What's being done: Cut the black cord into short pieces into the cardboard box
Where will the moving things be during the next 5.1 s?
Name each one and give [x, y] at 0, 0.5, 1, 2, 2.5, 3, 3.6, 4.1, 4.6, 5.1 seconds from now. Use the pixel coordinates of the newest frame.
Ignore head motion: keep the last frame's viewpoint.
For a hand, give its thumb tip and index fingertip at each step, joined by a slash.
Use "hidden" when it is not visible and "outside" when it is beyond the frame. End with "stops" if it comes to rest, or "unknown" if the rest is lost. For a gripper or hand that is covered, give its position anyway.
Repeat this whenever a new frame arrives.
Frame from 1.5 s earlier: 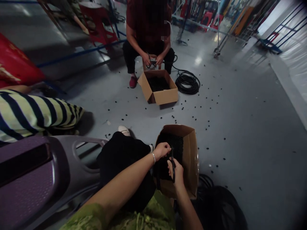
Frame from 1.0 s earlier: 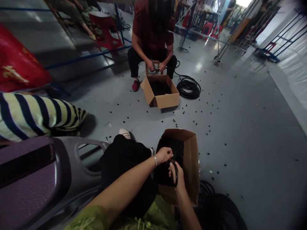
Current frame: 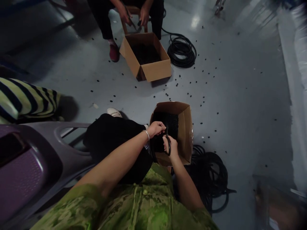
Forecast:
black-handled scissors: [168, 139] [168, 140] [168, 140] [171, 136] [172, 138] [170, 140] [168, 143] [169, 144] [166, 145] [163, 146]
long black cord: [152, 141] [152, 141] [153, 141] [155, 140] [154, 142] [153, 143] [154, 143] [156, 143] [158, 134] [159, 130]
left hand: [167, 128]/[164, 129] [166, 130]/[164, 130] [166, 128]/[164, 130] [167, 126]/[166, 128] [168, 129]/[166, 130] [167, 131]/[165, 133] [166, 132]/[165, 134] [167, 129]/[166, 132] [162, 114]/[163, 119] [162, 111]/[164, 114]
right hand: [163, 136]/[162, 137] [163, 137]/[162, 138] [163, 138]/[163, 136] [165, 133]/[164, 130] [166, 136]/[165, 135] [165, 138]/[164, 136] [163, 140]/[163, 140] [164, 139]/[164, 145] unknown

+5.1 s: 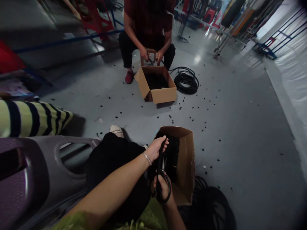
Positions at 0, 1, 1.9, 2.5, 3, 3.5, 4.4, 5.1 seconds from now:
black-handled scissors: [162, 176] [173, 164] [172, 164] [182, 152] [177, 170] [171, 163] stops
long black cord: [161, 157] [152, 163] [153, 164] [152, 166] [154, 165] [153, 169] stops
left hand: [166, 136]/[167, 140] [168, 146]/[168, 149] [165, 143]/[165, 147] [163, 142]/[163, 144] [166, 144]/[165, 145] [167, 147]/[167, 148] [169, 149]/[170, 151] [169, 149]/[170, 152]
right hand: [159, 175]/[156, 174] [167, 162]/[168, 156] [167, 161]/[167, 157] [177, 148]/[178, 142] [174, 170]/[172, 164] [168, 163]/[168, 157] [168, 160]/[168, 154] [169, 160]/[168, 153]

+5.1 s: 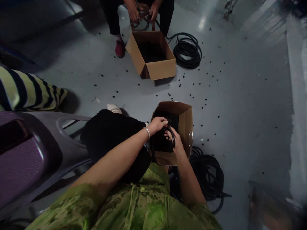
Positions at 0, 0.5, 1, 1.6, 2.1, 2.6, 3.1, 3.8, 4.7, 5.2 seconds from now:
black-handled scissors: [171, 134] [171, 133] [168, 136] [170, 138] [170, 138] [171, 136] [170, 139] stops
left hand: [168, 122]/[168, 125] [168, 123]/[169, 125] [167, 123]/[166, 125] [168, 127]/[166, 127] [168, 126]/[166, 128] [170, 126]/[167, 128] [170, 127]/[166, 128] [167, 129]/[165, 131] stops
right hand: [167, 131]/[166, 126] [167, 131]/[166, 125] [164, 136]/[164, 131] [165, 136]/[165, 133] [165, 138]/[166, 133] [166, 133]/[165, 129] [165, 137]/[166, 134] [164, 138]/[164, 136] stops

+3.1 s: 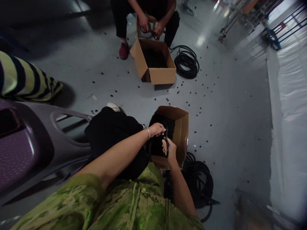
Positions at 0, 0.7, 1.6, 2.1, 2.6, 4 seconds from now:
black-handled scissors: [167, 142] [165, 143] [165, 143] [166, 142] [166, 148] [158, 149]
long black cord: [151, 142] [150, 143] [150, 143] [149, 143] [157, 139] [156, 133]
left hand: [168, 130]/[164, 131] [165, 132]/[163, 134] [165, 133]/[163, 134] [164, 134]/[163, 135] [169, 123]/[168, 127] [164, 115]/[164, 118]
right hand: [163, 139]/[163, 137] [161, 140]/[161, 139] [162, 139]/[160, 140] [161, 139]/[160, 141] [164, 144]/[161, 143] [157, 146]/[157, 140]

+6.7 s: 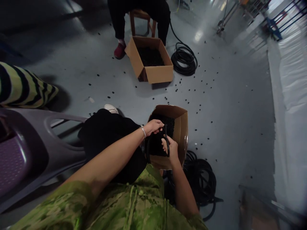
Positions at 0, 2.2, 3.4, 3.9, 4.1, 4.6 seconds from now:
black-handled scissors: [166, 139] hidden [171, 144] [172, 142] [172, 141] [172, 138]
left hand: [165, 125]/[163, 127] [166, 131]/[164, 133] [165, 128]/[164, 130] [167, 126]/[166, 127] stops

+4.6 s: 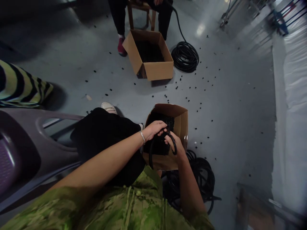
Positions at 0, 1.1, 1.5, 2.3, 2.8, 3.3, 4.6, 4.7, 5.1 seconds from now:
long black cord: [153, 142] [150, 148] [150, 148] [148, 149] [148, 149] [147, 148] [150, 151] [150, 150] [147, 151]
right hand: [166, 136]/[164, 131] [164, 135]/[164, 131] [163, 134]/[162, 133] [163, 139]/[163, 138] [162, 135]/[162, 139] [162, 135]/[161, 139] [165, 137]/[165, 135] [165, 136]/[164, 135] [165, 137]/[164, 138]

